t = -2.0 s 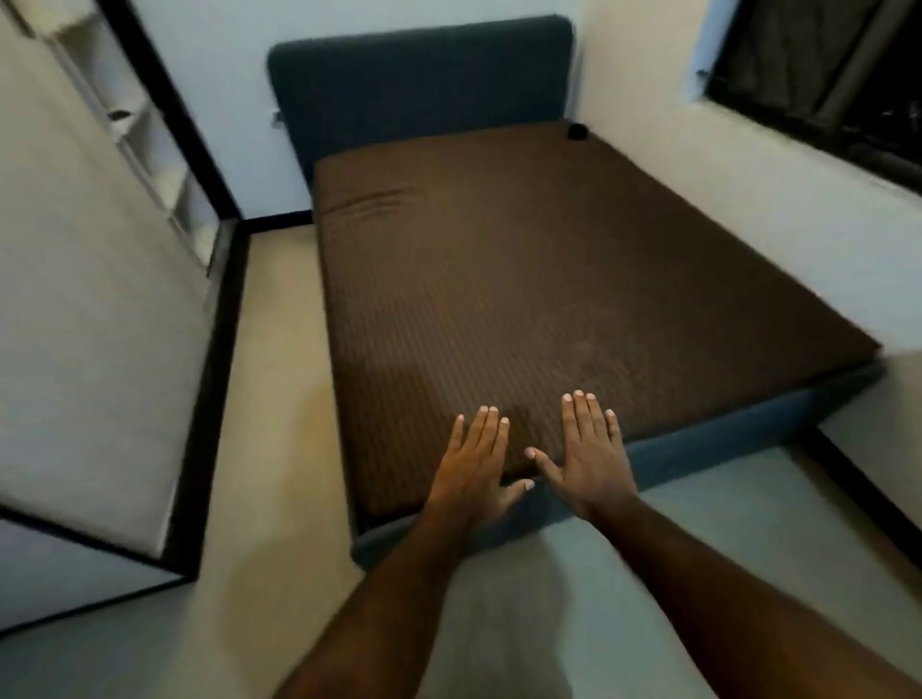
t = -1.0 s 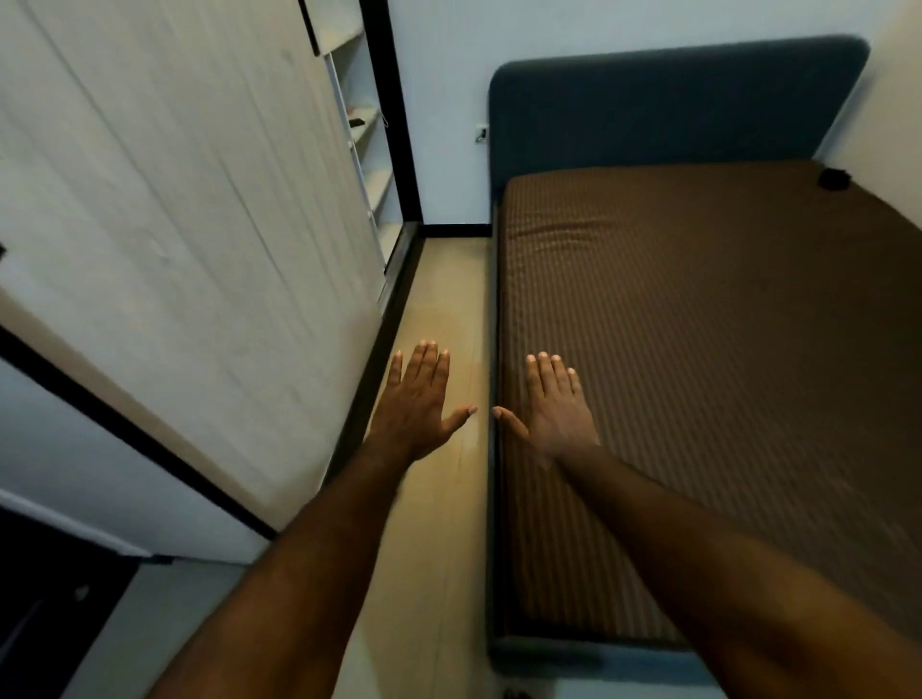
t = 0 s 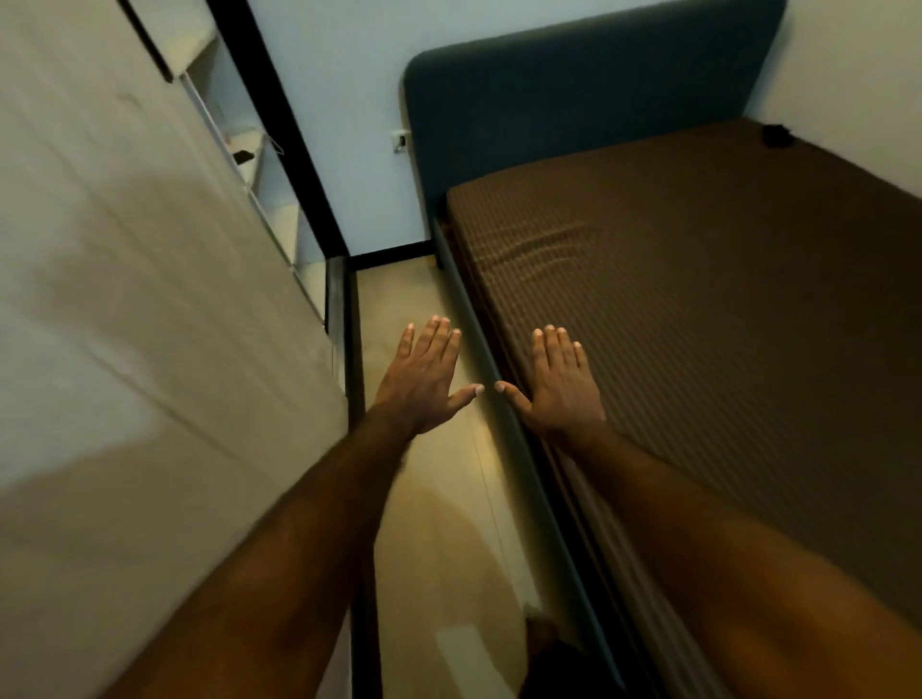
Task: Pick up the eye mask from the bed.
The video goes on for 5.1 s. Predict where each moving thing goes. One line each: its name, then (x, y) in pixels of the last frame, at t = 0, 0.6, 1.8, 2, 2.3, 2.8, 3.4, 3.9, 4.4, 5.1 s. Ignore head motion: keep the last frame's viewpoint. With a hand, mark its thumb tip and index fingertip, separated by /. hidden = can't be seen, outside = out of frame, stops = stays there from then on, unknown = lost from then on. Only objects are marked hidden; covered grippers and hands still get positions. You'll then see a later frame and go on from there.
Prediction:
left hand: (478, 384)/(454, 330) (476, 203)/(461, 174) (527, 104)/(539, 87) (543, 103)/(555, 86) (556, 99)/(570, 83) (560, 96)/(577, 84) (589, 87)/(600, 79) (655, 115)/(658, 105) (676, 99)/(682, 87) (690, 89)/(702, 76)
right hand: (501, 380)/(541, 331) (492, 209)/(524, 184) (538, 118)/(575, 113) (549, 114)/(586, 108) (562, 110)/(597, 105) (567, 97)/(598, 95) (607, 89)/(639, 83) (664, 113)/(695, 111) (683, 101)/(718, 95) (691, 88)/(722, 89)

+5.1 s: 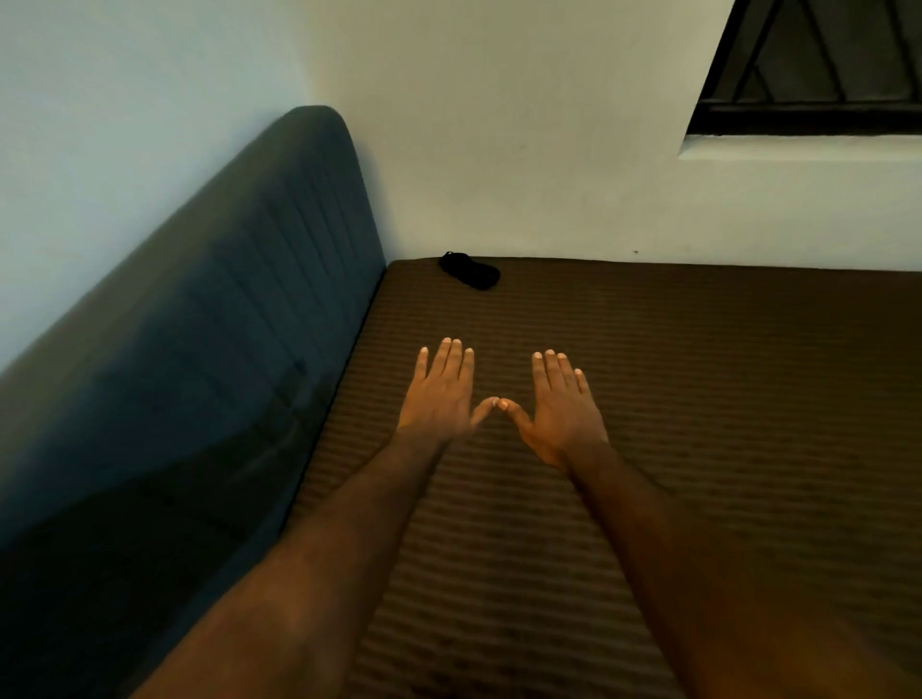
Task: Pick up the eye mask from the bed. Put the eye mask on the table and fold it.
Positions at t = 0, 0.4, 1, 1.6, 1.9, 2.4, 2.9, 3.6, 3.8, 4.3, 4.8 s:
black eye mask: (470, 271) (470, 271) (470, 271) (470, 271) (470, 271) (471, 271) (481, 335) (489, 402) (487, 424) (485, 442) (483, 441)
left hand: (496, 395)/(466, 345) (465, 386)/(445, 344) (475, 338)/(447, 303) (502, 371)/(467, 338) (500, 341)/(463, 316) (499, 340)/(464, 316) (505, 371)/(459, 352) (466, 394)/(458, 401) (466, 435)/(464, 433) (429, 432)/(456, 444) (421, 434)/(456, 446)
right hand: (502, 397)/(540, 352) (469, 388)/(508, 349) (486, 328)/(502, 289) (490, 352)/(493, 331) (479, 311)/(484, 288) (483, 301)/(488, 288) (504, 380)/(499, 361) (522, 412)/(524, 424) (514, 433)/(512, 437) (541, 416)/(510, 438) (545, 412)/(508, 429)

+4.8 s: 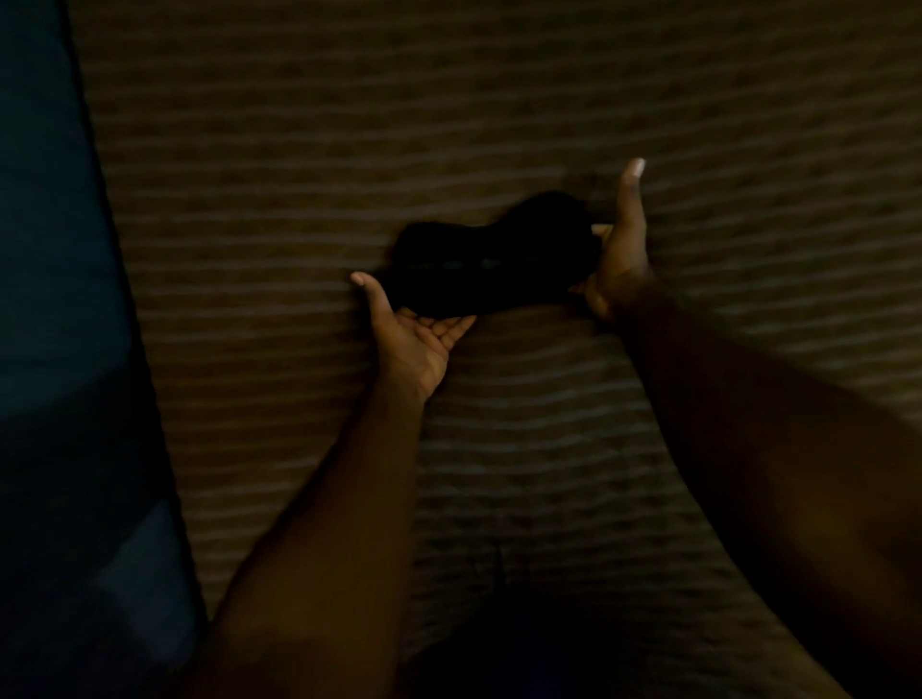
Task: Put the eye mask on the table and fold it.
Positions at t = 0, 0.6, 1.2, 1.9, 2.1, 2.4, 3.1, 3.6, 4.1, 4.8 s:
black eye mask: (493, 262) (655, 416) (792, 514) (840, 557) (914, 663) outside outside outside outside outside
left hand: (360, 276)/(435, 272) (602, 422)/(575, 402) (730, 472)/(727, 459) (769, 498)/(764, 481) (833, 580)/(839, 563) outside outside outside outside outside
right hand: (626, 169)/(542, 225) (708, 389)/(701, 384) (824, 524)/(800, 520) (893, 589)/(873, 580) outside outside outside outside outside outside

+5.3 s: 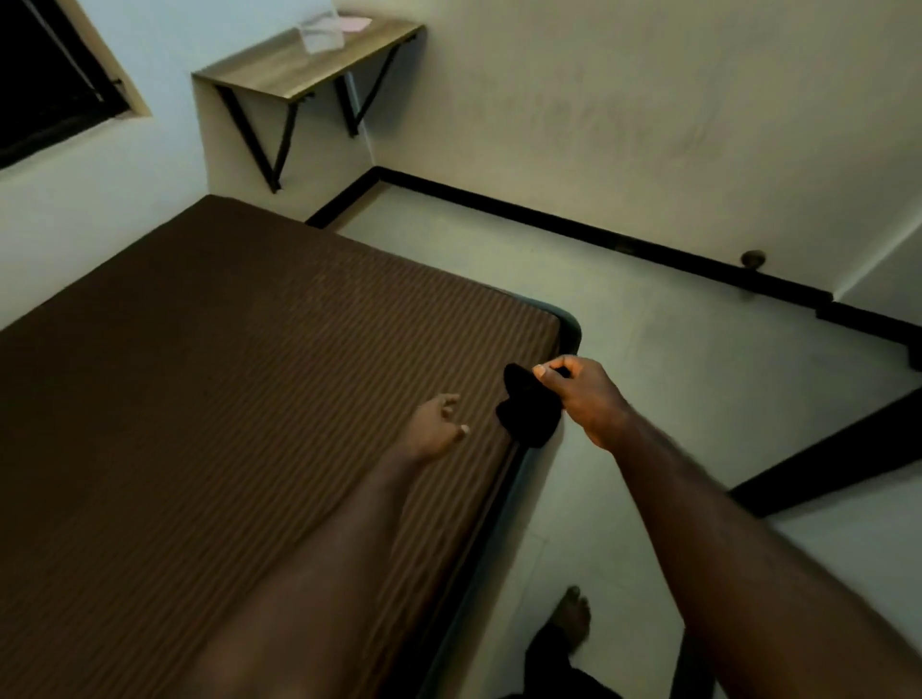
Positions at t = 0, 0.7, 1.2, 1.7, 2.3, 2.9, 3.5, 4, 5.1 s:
black eye mask: (529, 406) (633, 277) (612, 169) (584, 132) (568, 100) (464, 70) (381, 47) (335, 48) (316, 63)
left hand: (467, 427)/(455, 399) (637, 237)/(626, 245) (566, 157)/(567, 160) (542, 130)/(539, 135) (526, 108)/(535, 107) (442, 86)/(435, 81) (359, 53)/(353, 51) (317, 56)/(311, 55) (321, 69)/(306, 68)
right hand: (534, 367)/(533, 376) (644, 220)/(643, 229) (648, 171)/(646, 174) (618, 130)/(613, 125) (596, 79)/(588, 92) (484, 53)/(476, 47) (395, 35)/(392, 38) (347, 34)/(350, 41) (321, 58)/(313, 61)

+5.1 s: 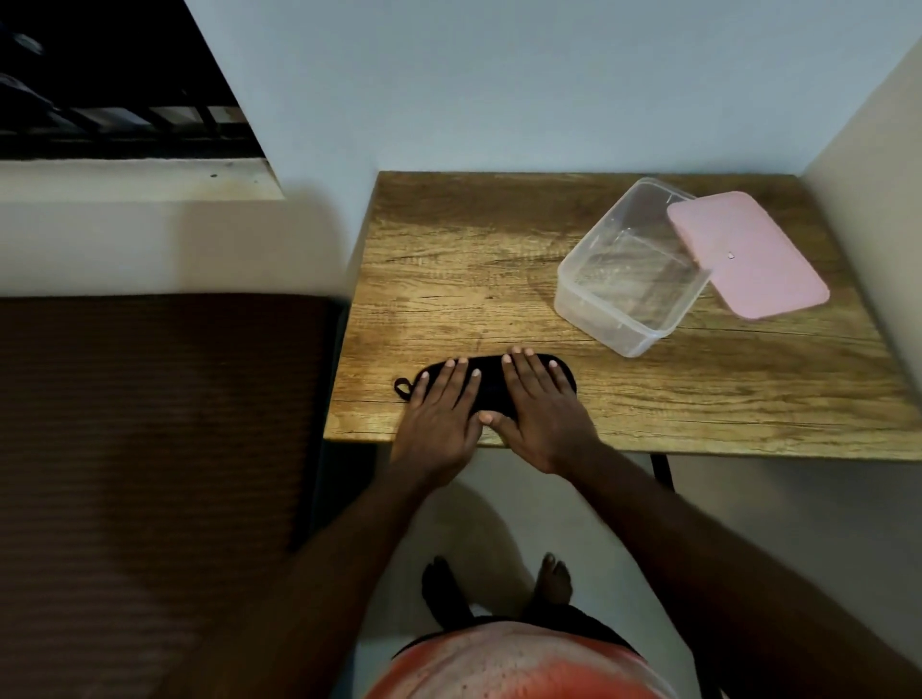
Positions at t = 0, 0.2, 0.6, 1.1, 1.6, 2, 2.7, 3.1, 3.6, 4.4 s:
left hand: (481, 412)/(473, 368) (480, 411)/(471, 370) (478, 410)/(467, 370) (389, 361)/(389, 380) (401, 390)/(404, 393) (394, 391)/(399, 388) (399, 389)/(402, 387) (395, 394)/(387, 387) (407, 389)/(400, 376) (423, 391)/(417, 386)
right hand: (486, 412)/(510, 358) (493, 395)/(529, 346) (501, 414)/(525, 362) (467, 384)/(462, 372) (426, 392)/(423, 381) (425, 401)/(420, 377) (420, 395)/(424, 386) (425, 398)/(420, 390) (394, 403)/(418, 396) (424, 384)/(418, 399)

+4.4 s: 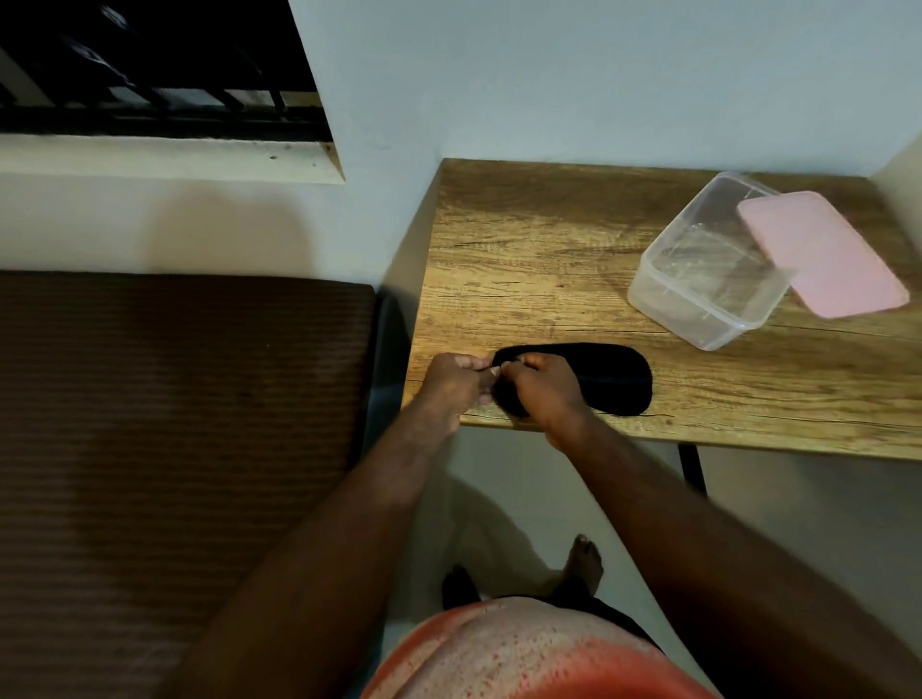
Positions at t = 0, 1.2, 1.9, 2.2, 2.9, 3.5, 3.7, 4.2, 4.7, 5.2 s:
black eye mask: (573, 376) (575, 376) (574, 376) (566, 378) (568, 378) (529, 371) stops
left hand: (503, 373)/(493, 369) (497, 379)/(498, 375) (511, 401)/(516, 363) (515, 407)/(519, 365) (515, 405)/(521, 365) (511, 408)/(510, 383) (509, 409)/(501, 381) (490, 402)/(494, 381) (500, 355)/(488, 375) (493, 369)/(482, 363)
right hand: (506, 366)/(500, 380) (515, 374)/(532, 384) (520, 411)/(529, 371) (556, 402)/(570, 363) (633, 363)/(644, 359) (514, 372)/(521, 352) (504, 368)/(509, 355) (502, 375)/(503, 364) (515, 385)/(499, 371) (516, 381)/(520, 350)

